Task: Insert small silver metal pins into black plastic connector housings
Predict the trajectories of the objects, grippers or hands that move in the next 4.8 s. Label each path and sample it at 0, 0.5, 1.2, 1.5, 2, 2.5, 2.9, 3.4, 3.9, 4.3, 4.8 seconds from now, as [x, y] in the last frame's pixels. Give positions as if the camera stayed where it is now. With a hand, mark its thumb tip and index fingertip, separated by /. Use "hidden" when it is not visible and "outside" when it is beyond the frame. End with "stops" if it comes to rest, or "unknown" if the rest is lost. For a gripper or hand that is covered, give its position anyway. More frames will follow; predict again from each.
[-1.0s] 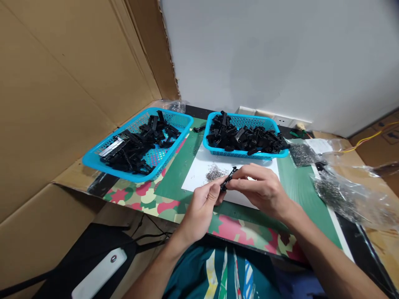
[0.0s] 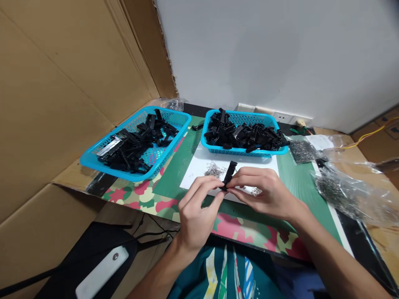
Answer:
left hand: [218, 189]/[224, 187] [218, 189]/[222, 191] [215, 190]/[224, 191] [215, 193]/[225, 193] [216, 190]/[223, 192] [215, 191]/[222, 192] [213, 193]/[217, 198] [215, 191]/[217, 198] [216, 191]/[218, 200] [217, 191]/[221, 198] [217, 193]/[223, 198]
right hand: [231, 191]/[226, 193] [233, 193]/[226, 196] [236, 188]/[228, 195] [238, 188]/[229, 196] [236, 185]/[229, 190] [232, 193]/[227, 195] [236, 193]/[226, 197] [232, 194]/[224, 192] [234, 193]/[228, 194] [235, 192]/[230, 195] [235, 194]/[232, 200]

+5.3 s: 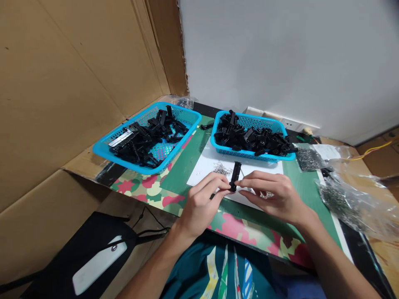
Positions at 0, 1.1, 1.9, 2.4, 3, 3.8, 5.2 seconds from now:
black plastic connector housing: [234, 178] [233, 185] [231, 190] [229, 189] [203, 132] hidden hidden
thin metal rod tool: [243, 174] [247, 171] [240, 174] [238, 174] [232, 172] [235, 176] [235, 176]
left hand: [229, 188]/[231, 193] [228, 191]/[230, 195] [230, 192]/[230, 197] [228, 192]/[230, 195] [210, 133]/[210, 129] unknown
right hand: [244, 191]/[235, 190] [256, 175]/[255, 179] [235, 181]/[234, 184] [234, 182]/[231, 185] [241, 177]/[238, 178] [253, 167]/[246, 169] [241, 171]/[239, 174]

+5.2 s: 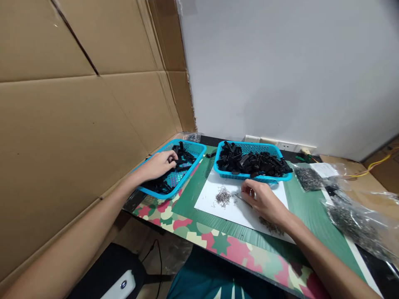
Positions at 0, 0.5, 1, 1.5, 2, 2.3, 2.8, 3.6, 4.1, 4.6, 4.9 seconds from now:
black plastic connector housing: hidden [219, 189] [228, 197] [228, 198] [226, 199] [229, 198] [231, 201] [230, 200] [237, 193] stops
left hand: [177, 162]/[177, 161] [214, 196]/[217, 192] [236, 195]/[236, 199] [237, 192]/[240, 198] [234, 193]/[236, 200] [234, 198]/[237, 200] [237, 198]/[241, 203] [235, 199]/[234, 206] [238, 203]/[240, 194] [237, 208]/[236, 197] [233, 208]/[233, 199]
right hand: [244, 192]/[243, 195] [247, 189]/[244, 189] [242, 195]/[239, 191] [242, 201]/[234, 192] [243, 203]/[232, 195] [244, 199]/[237, 201] [247, 203]/[242, 204] [243, 205]/[237, 204] [246, 198]/[245, 200] [245, 207]/[242, 209] [245, 209]/[242, 209]

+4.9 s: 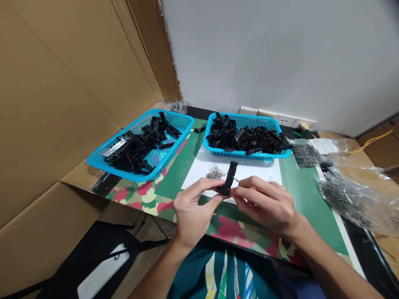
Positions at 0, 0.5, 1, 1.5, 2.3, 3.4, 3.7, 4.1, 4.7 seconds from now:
black plastic connector housing: [229, 179] [228, 181] [229, 186] [237, 200] [231, 198] [215, 175] [216, 171] [225, 178] [225, 179]
thin metal rod tool: [237, 180] [237, 180] [236, 181] [233, 178] [237, 176] [237, 186] [236, 188] [243, 183] [234, 209]
left hand: [223, 192]/[224, 184] [218, 191]/[222, 186] [224, 191]/[225, 185] [231, 205]/[235, 198] [230, 201]/[232, 196] [214, 183]/[209, 179] [217, 186]/[222, 185] [227, 191]/[230, 194] [224, 187]/[224, 198]
right hand: [238, 194]/[234, 194] [236, 196]/[228, 196] [244, 180]/[242, 182] [243, 181]/[242, 183] [232, 186]/[236, 187] [241, 192]/[236, 191] [237, 191]/[234, 196] [229, 186]/[230, 189] [239, 195]/[227, 195]

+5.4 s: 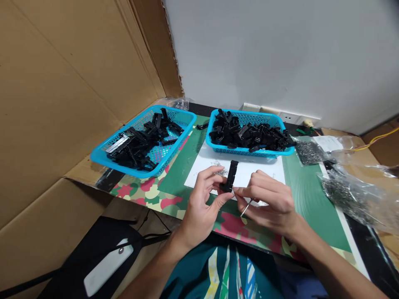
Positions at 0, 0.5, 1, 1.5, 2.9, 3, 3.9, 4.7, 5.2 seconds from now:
black plastic connector housing: [230, 177] [233, 181] [232, 181] [237, 182] [228, 193] [231, 191] [232, 172] [238, 174] [237, 176]
thin metal rod tool: [246, 208] [245, 214] [245, 210] [250, 196] [239, 178] [244, 173] [271, 163] [272, 165] hidden
left hand: [231, 192]/[221, 169] [232, 197]/[232, 173] [230, 193]/[236, 176] [233, 191]/[234, 178] [229, 194]/[233, 194] [230, 193]/[233, 190] [231, 186]/[236, 183] [239, 188]/[243, 189] [243, 188]/[240, 195]
right hand: [239, 194]/[237, 200] [239, 196]/[239, 209] [237, 196]/[232, 202] [243, 186]/[238, 190] [234, 181]/[233, 187] [238, 176]/[236, 181] [273, 167]/[274, 174] [273, 167]/[274, 173] [245, 185]/[245, 188]

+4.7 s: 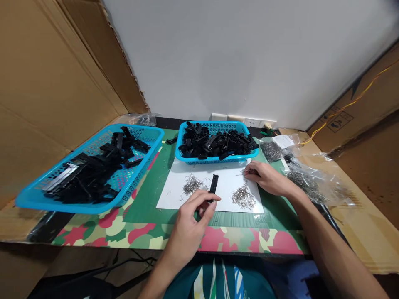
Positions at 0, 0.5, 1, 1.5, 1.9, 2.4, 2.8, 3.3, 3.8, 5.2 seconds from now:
black plastic connector housing: [213, 188] [211, 190] [207, 191] [204, 190] [208, 190] [208, 192] [208, 192] [209, 191] [208, 191] [218, 199]
thin metal rod tool: [244, 171] hidden hidden hidden [224, 222] [231, 223] [228, 226] [229, 228] [228, 229] [231, 188]
left hand: [215, 202]/[220, 202] [217, 202]/[217, 208] [211, 199]/[212, 210] [208, 198]/[213, 208] [210, 199]/[217, 206] [212, 199]/[214, 210] [211, 200]/[212, 212] [207, 199]/[208, 212] [207, 199]/[207, 213] [218, 208]/[224, 194]
right hand: [246, 173]/[247, 178] [218, 198]/[220, 201] [224, 215]/[211, 209] [219, 208]/[211, 201] [219, 204]/[213, 200] [220, 202]/[215, 205] [217, 204]/[214, 208] [218, 205]/[211, 206] [218, 208]/[209, 206] [229, 189]/[228, 194]

